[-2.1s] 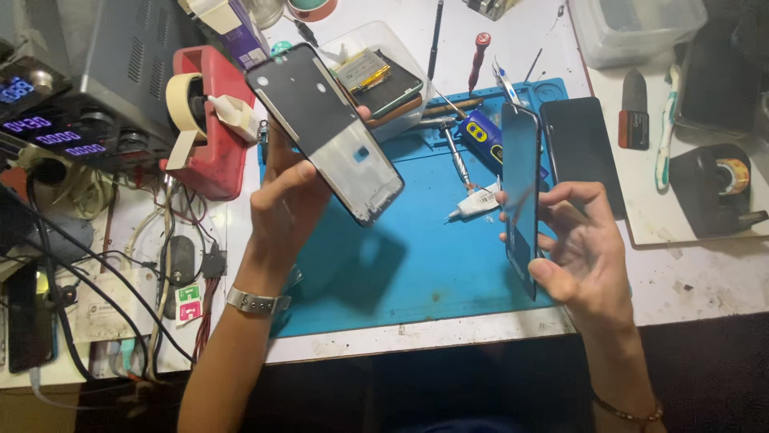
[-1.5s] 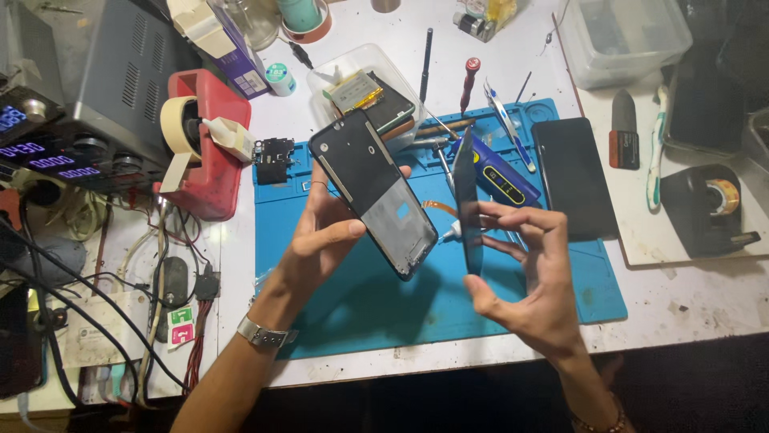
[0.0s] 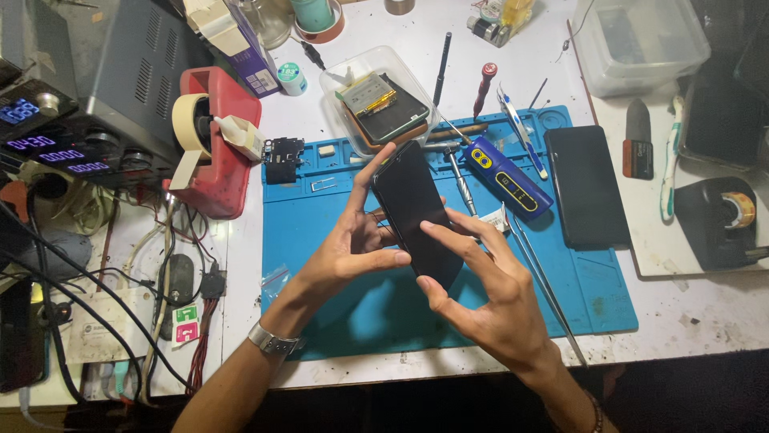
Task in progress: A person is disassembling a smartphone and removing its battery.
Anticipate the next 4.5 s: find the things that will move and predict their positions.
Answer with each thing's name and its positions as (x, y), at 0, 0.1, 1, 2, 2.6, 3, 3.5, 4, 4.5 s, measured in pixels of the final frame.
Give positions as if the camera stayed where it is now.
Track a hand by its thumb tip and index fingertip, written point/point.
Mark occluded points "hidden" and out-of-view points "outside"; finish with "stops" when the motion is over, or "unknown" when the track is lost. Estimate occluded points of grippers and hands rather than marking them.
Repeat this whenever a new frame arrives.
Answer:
phone chassis frame: (415, 216) (414, 217) (396, 208) (403, 241) (413, 239) (360, 188) (389, 189) (395, 196) (413, 246)
black phone display panel: (417, 216) (416, 217) (398, 205) (403, 241) (413, 239) (360, 188) hidden hidden hidden
left hand: (410, 252)/(390, 145) (410, 252)/(390, 145) (385, 217)/(360, 137) (407, 232)/(408, 171) (415, 240)/(392, 164) (347, 178)/(301, 125) (369, 206)/(349, 160) (370, 190)/(385, 186) (405, 218)/(413, 206)
right hand: (423, 281)/(426, 227) (423, 280)/(424, 227) (440, 261)/(434, 241) (505, 217)/(518, 243) (404, 201)/(412, 196) (422, 239)/(420, 192) (448, 234)/(428, 227) (421, 249)/(423, 231) (471, 144)/(476, 134)

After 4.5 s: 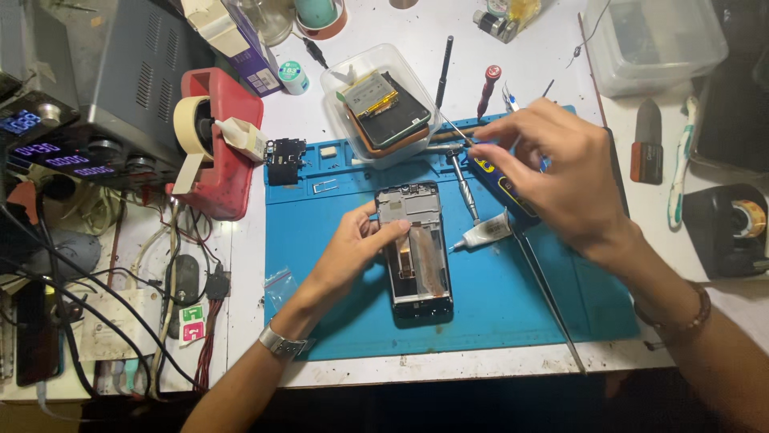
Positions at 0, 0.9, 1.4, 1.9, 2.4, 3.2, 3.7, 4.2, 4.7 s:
motherboard with copper shield: hidden (369, 101) (369, 101) (369, 101) (359, 101) (435, 203) (428, 206) stops
phone battery with yellow tape: (371, 94) (351, 88) hidden hidden hidden hidden hidden hidden hidden
left hand: (407, 225)/(416, 211) (409, 226)/(417, 221) (409, 226)/(420, 219) (410, 225)/(419, 220) (412, 225)/(418, 223) (421, 234)/(433, 216) stops
right hand: (474, 153)/(479, 144) (371, 81)/(372, 70) (397, 41)/(387, 20) (404, 62)/(398, 39) (377, 86)/(380, 75) (461, 196)/(459, 185) (449, 203)/(447, 196) stops

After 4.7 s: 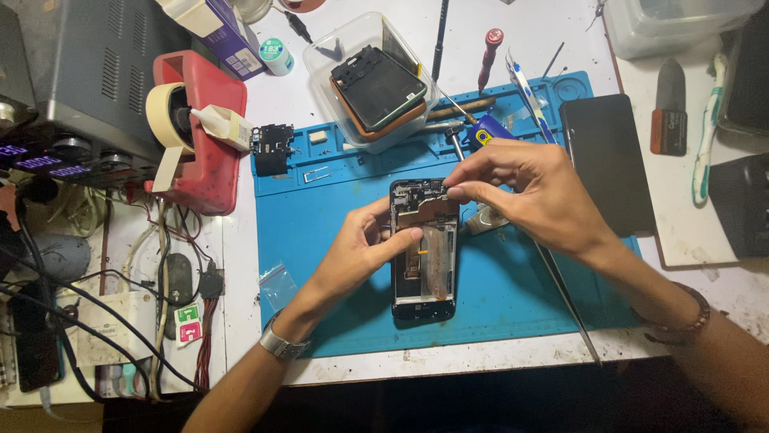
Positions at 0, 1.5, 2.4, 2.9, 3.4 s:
phone chassis frame: (424, 253) (424, 252) (424, 256) (342, 212) (277, 171)
motherboard with copper shield: (427, 204) (426, 205) (423, 210) (322, 162) (232, 129)
left hand: (421, 232)/(431, 199) (405, 212)/(427, 210) (415, 217)/(432, 213) (315, 170)/(332, 159) (238, 135)/(250, 138)
right hand: (452, 192)/(447, 185) (447, 183)/(452, 175) (449, 210)/(442, 201) (405, 156)/(419, 85) (424, 126)/(403, 87)

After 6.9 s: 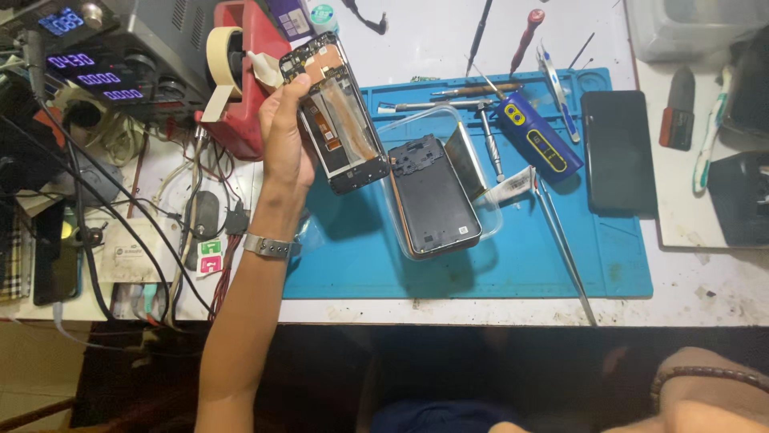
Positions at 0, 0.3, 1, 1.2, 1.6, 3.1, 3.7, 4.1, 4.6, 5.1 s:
phone chassis frame: (334, 113) (336, 117) (341, 122) (337, 122) (369, 166) (424, 227) (420, 224) stops
motherboard with copper shield: (315, 65) (320, 67) (330, 74) (323, 71) (376, 114) (451, 182) (446, 179) stops
left hand: (304, 77)/(311, 79) (307, 79)/(315, 80) (318, 82)/(324, 80) (312, 77)/(321, 75) (360, 116)/(376, 116) (435, 182)/(438, 196) (433, 177)/(434, 194) (429, 176)/(425, 195) (429, 178)/(438, 191) (430, 180)/(439, 192)

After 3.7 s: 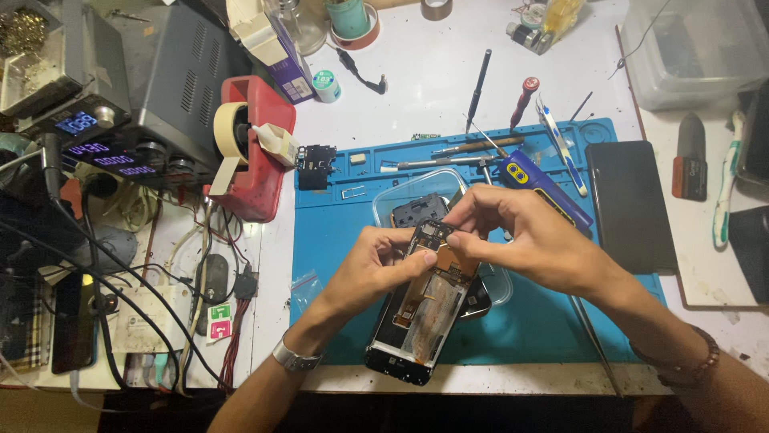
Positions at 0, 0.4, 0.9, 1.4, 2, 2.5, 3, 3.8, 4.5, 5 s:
phone chassis frame: (423, 302) (420, 301) (418, 301) (419, 302) (419, 299) (418, 298) (324, 198) (323, 190) stops
motherboard with copper shield: (447, 254) (444, 252) (440, 253) (442, 255) (439, 249) (440, 248) (313, 150) (310, 146) stops
phone back housing with brown case: (425, 216) (425, 216) (425, 216) (425, 216) (425, 216) (425, 216) (425, 216) (466, 249) (443, 250) (445, 281)
left hand: (434, 253)/(437, 268) (430, 252)/(427, 269) (430, 253)/(441, 264) (431, 256)/(441, 265) (430, 251)/(436, 262) (427, 250)/(436, 261) (302, 164)/(314, 161) (298, 160)/(307, 151) stops
right hand: (449, 241)/(448, 232) (452, 238)/(442, 229) (447, 240)/(447, 236) (449, 239)/(447, 233) (447, 234)/(445, 229) (442, 251)/(435, 225) (467, 255)/(481, 261) (479, 246)/(478, 230) (497, 248)/(507, 258) (499, 319)/(490, 308)

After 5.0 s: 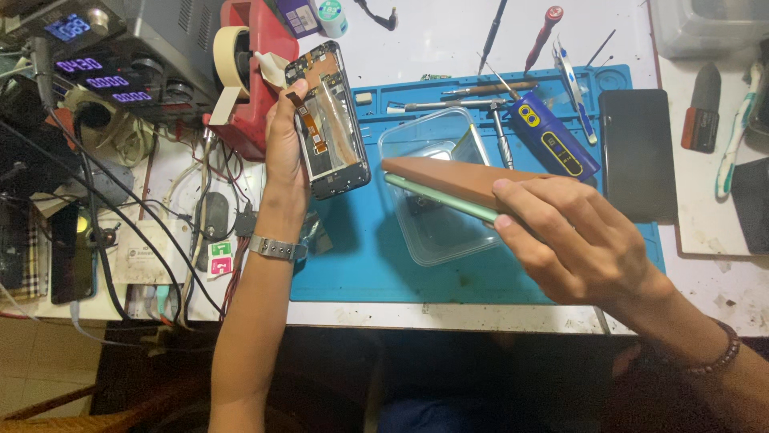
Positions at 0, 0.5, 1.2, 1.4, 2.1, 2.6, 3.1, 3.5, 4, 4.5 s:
phone chassis frame: (327, 120) (325, 120) (326, 119) (326, 120) (342, 128) (352, 135) (359, 140) (361, 144) (337, 141) (344, 194)
motherboard with copper shield: (315, 70) (312, 69) (314, 69) (314, 69) (333, 74) (345, 82) (354, 87) (359, 89) (335, 96) (349, 151)
phone back housing with brown case: (463, 192) (463, 189) (458, 176) (455, 166) (740, 100) (672, 115) stops
left hand: (300, 85)/(317, 80) (299, 84)/(311, 81) (301, 84)/(315, 77) (302, 82)/(309, 76) (320, 88)/(331, 85) (332, 93)/(349, 91) (343, 94)/(351, 98) (350, 97)/(358, 99) (326, 96)/(326, 84) (340, 156)/(334, 134)
right hand: (512, 234)/(504, 223) (525, 215)/(525, 218) (508, 199)/(521, 203) (507, 190)/(501, 199) outside (596, 167)/(592, 156) (431, 206)/(427, 203) (444, 194)/(443, 193) (435, 206)/(436, 203) (450, 191)/(443, 186)

